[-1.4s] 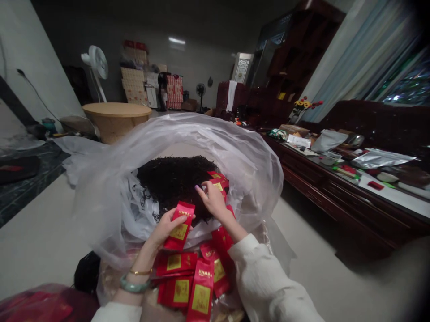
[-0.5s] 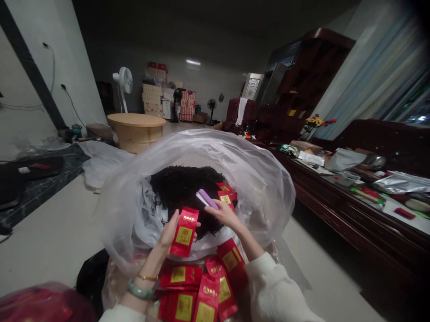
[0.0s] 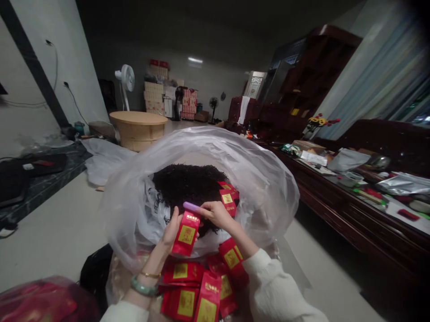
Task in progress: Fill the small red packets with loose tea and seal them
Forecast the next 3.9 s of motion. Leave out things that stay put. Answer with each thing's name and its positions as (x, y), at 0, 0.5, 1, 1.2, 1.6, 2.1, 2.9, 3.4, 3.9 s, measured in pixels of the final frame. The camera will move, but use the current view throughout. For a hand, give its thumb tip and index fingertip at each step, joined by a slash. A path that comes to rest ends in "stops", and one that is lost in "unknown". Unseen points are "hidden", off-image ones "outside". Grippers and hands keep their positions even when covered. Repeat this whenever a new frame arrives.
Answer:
red tea packet with gold label: (187, 233) (187, 237) (176, 261) stops
purple handheld heat sealer: (196, 209) (205, 197) (212, 199) (212, 201) (211, 204) stops
left hand: (179, 206)/(197, 215) (191, 215)/(196, 221) (211, 246)/(209, 247) (223, 257)/(224, 249) (225, 252)/(225, 251) (174, 208)/(165, 211) (183, 209)/(181, 210) (181, 209)/(181, 210) (179, 210)/(181, 212)
right hand: (196, 209)/(198, 216) (201, 200)/(204, 194) (206, 199)/(207, 195) (207, 200)/(208, 193) (208, 209)/(210, 194) (211, 198)/(206, 194) (196, 200)/(197, 191) (197, 199)/(196, 193) (196, 203)/(193, 196)

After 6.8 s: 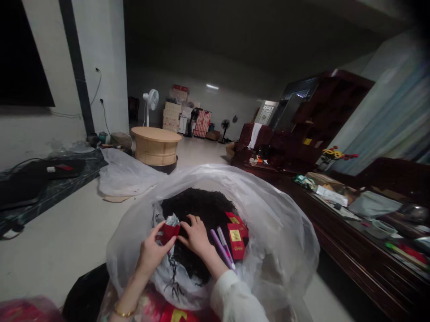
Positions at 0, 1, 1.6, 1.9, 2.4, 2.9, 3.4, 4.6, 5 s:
red tea packet with gold label: (170, 233) (171, 230) (169, 232) (169, 234) (171, 234) (170, 233) (175, 232) (188, 230) (187, 229)
left hand: (172, 235)/(166, 223) (174, 234)/(166, 222) (171, 236)/(164, 223) (172, 238)/(165, 225) (174, 238)/(167, 225) (173, 238)/(165, 225) (177, 236)/(169, 221) (187, 233)/(185, 221) (189, 232)/(186, 218)
right hand: (178, 237)/(179, 224) (176, 227)/(178, 215) (180, 208)/(183, 198) (165, 212)/(168, 196) (177, 216)/(179, 207) (173, 220)/(171, 212) (198, 201)/(194, 202) (205, 193)/(202, 197) (197, 201)/(187, 205)

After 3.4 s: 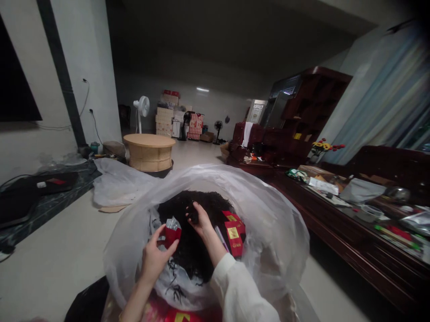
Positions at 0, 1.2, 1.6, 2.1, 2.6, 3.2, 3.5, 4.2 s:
red tea packet with gold label: (172, 235) (185, 232) (185, 231) (184, 231) (181, 230) (182, 237) (181, 239) (177, 239)
left hand: (175, 238)/(166, 226) (185, 236)/(182, 223) (187, 234)/(183, 221) (186, 234)/(182, 221) (185, 235)/(175, 220) (185, 241)/(179, 228) (184, 240)/(178, 228) (182, 240)/(173, 228)
right hand: (194, 202)/(190, 204) (200, 194)/(196, 199) (192, 202)/(183, 208) (189, 222)/(180, 215) (185, 229)/(183, 222) (185, 234)/(186, 241) (190, 209)/(185, 221) (175, 219)/(173, 214)

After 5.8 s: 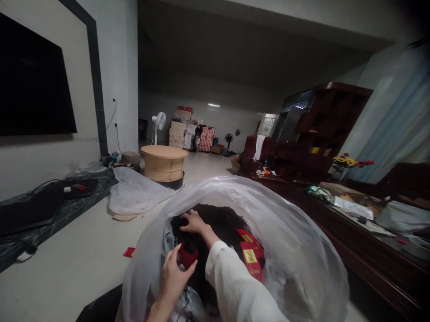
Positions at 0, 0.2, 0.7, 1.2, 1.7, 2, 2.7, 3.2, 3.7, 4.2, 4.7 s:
red tea packet with gold label: (187, 256) (187, 254) (188, 253) (193, 254) (197, 245) (197, 244) (197, 248) (197, 252) (196, 253) (194, 255) (198, 259)
left hand: (192, 258)/(182, 244) (192, 258)/(182, 243) (193, 256)/(183, 242) (197, 256)/(189, 241) (199, 253)/(192, 238) (200, 252)/(192, 238) (200, 252)/(190, 241) (203, 259)/(192, 239) (201, 260)/(196, 253) (202, 262)/(195, 255) (203, 269)/(199, 250)
right hand: (180, 230)/(180, 218) (182, 234)/(180, 218) (194, 222)/(193, 220) (218, 220)/(213, 220) (212, 216)/(206, 217) (207, 220)/(197, 221) (200, 250)/(198, 240) (200, 252)/(199, 250) (212, 231)/(206, 224) (194, 255)/(200, 257) (197, 253)/(203, 263)

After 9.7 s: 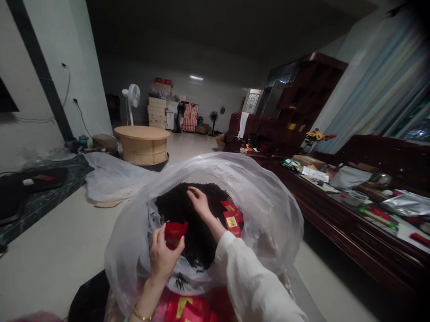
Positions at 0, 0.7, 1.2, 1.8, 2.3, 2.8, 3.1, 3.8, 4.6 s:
red tea packet with gold label: (175, 234) (178, 233) (188, 232) (190, 228) (186, 226) (183, 230) (183, 232) (187, 230) (185, 234)
left hand: (180, 234)/(167, 222) (183, 233)/(171, 218) (187, 236)/(186, 221) (189, 232)/(187, 219) (186, 230)/(183, 217) (188, 236)/(177, 215) (189, 238)/(183, 223) (191, 242)/(189, 232) (194, 244)/(191, 233)
right hand: (188, 192)/(187, 190) (201, 194)/(199, 199) (202, 189)/(197, 195) (188, 199)/(185, 209) (192, 216)/(184, 209) (189, 227)/(186, 224) (187, 229)/(188, 227) (191, 222)/(191, 222) (187, 223)/(187, 227)

